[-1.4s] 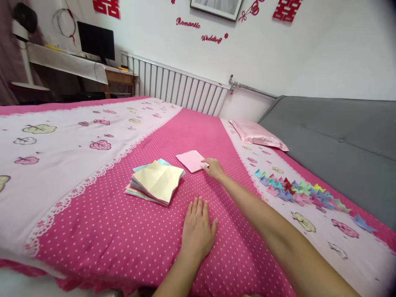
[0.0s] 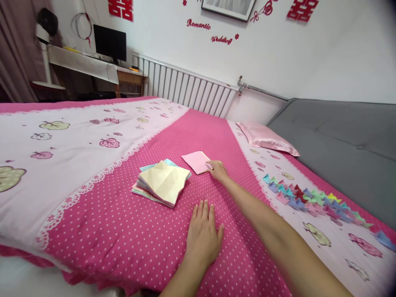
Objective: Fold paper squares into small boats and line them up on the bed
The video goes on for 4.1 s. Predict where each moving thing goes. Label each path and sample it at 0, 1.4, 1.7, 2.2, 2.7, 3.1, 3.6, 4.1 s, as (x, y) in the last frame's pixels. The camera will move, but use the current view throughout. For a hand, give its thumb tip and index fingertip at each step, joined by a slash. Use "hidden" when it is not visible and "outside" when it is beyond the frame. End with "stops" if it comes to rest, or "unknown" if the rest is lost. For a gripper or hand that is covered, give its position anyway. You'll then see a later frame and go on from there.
pink paper square: (198, 162) (226, 198) (234, 208) (237, 214) (235, 212) stops
left hand: (223, 224)/(213, 205) (217, 221)/(209, 204) (221, 219)/(224, 198) (236, 226)/(237, 218) (233, 228)/(234, 220) (235, 230)/(237, 215) (229, 231)/(230, 208) (217, 212)/(226, 207)
right hand: (209, 168)/(206, 162) (247, 201)/(241, 199) (252, 212)/(250, 215) (261, 207)/(255, 200) (233, 217)/(220, 202) (236, 209)/(227, 195) (259, 203)/(252, 193) (262, 223)/(254, 215)

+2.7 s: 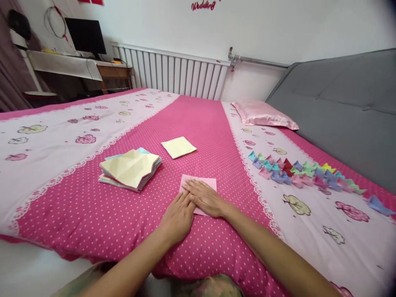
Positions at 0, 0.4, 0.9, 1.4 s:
left hand: (192, 209)/(197, 201) (194, 210)/(200, 196) (186, 211)/(192, 191) (178, 195)/(190, 189)
right hand: (190, 199)/(182, 186) (198, 190)/(193, 178) (222, 183)/(217, 174) (223, 201)/(217, 194)

